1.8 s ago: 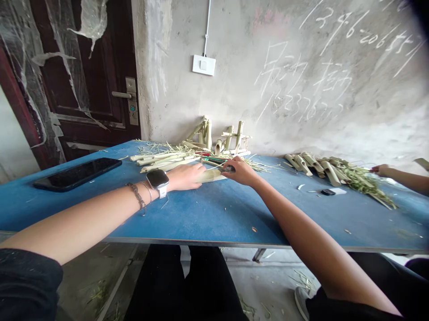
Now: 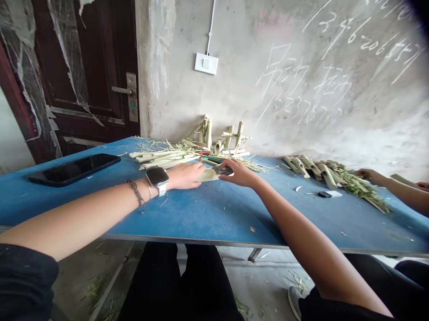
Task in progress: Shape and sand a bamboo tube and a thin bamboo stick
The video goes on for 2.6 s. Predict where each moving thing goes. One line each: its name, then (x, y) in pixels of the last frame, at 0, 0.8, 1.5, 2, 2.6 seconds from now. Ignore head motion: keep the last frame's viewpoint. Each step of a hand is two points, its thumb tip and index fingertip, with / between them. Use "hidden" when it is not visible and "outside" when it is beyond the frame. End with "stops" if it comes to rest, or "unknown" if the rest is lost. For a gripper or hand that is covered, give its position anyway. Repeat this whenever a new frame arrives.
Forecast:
right hand: (220, 177)/(221, 168) (225, 177)/(223, 171) (221, 172)/(219, 171) (222, 172)/(221, 161) (229, 170)/(225, 169)

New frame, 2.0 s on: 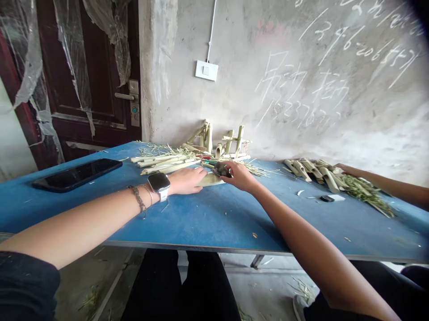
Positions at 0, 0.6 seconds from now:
right hand: (223, 176)/(222, 165) (230, 174)/(226, 174)

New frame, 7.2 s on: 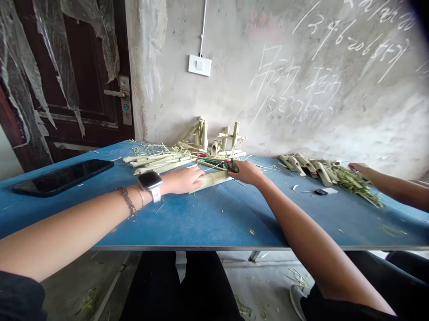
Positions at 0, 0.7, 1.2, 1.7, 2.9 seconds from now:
dark folded sandpaper: (231, 166) (214, 171) (219, 167) (217, 169) (223, 166)
right hand: (229, 172)/(233, 169) (214, 179)/(214, 176) (214, 174)/(218, 161) (221, 170)/(213, 164) (226, 170)/(225, 164)

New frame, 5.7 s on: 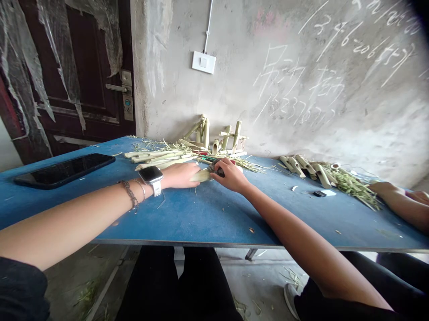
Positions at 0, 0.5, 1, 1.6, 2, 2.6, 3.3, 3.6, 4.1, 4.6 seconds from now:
right hand: (212, 175)/(215, 172) (212, 176)/(209, 171) (212, 177)/(205, 171) (215, 174)/(209, 171) (210, 177)/(203, 173) (216, 174)/(211, 170) (215, 174)/(210, 171) (219, 171)/(215, 169) stops

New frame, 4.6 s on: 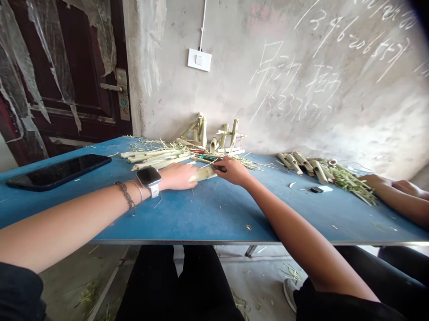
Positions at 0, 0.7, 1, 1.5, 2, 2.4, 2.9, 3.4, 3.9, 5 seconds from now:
dark folded sandpaper: (220, 168) (213, 172) (222, 167) (221, 168) (223, 167) (224, 166) (224, 166) (219, 169) (210, 173) (211, 173)
right hand: (215, 171)/(211, 167) (210, 175)/(203, 169) (218, 170)/(213, 167) (217, 171)/(212, 166) (219, 170)/(215, 167) (220, 169)/(215, 166) (220, 170)/(214, 165) (216, 173)/(209, 168) (207, 178)/(198, 170) (209, 179)/(201, 169)

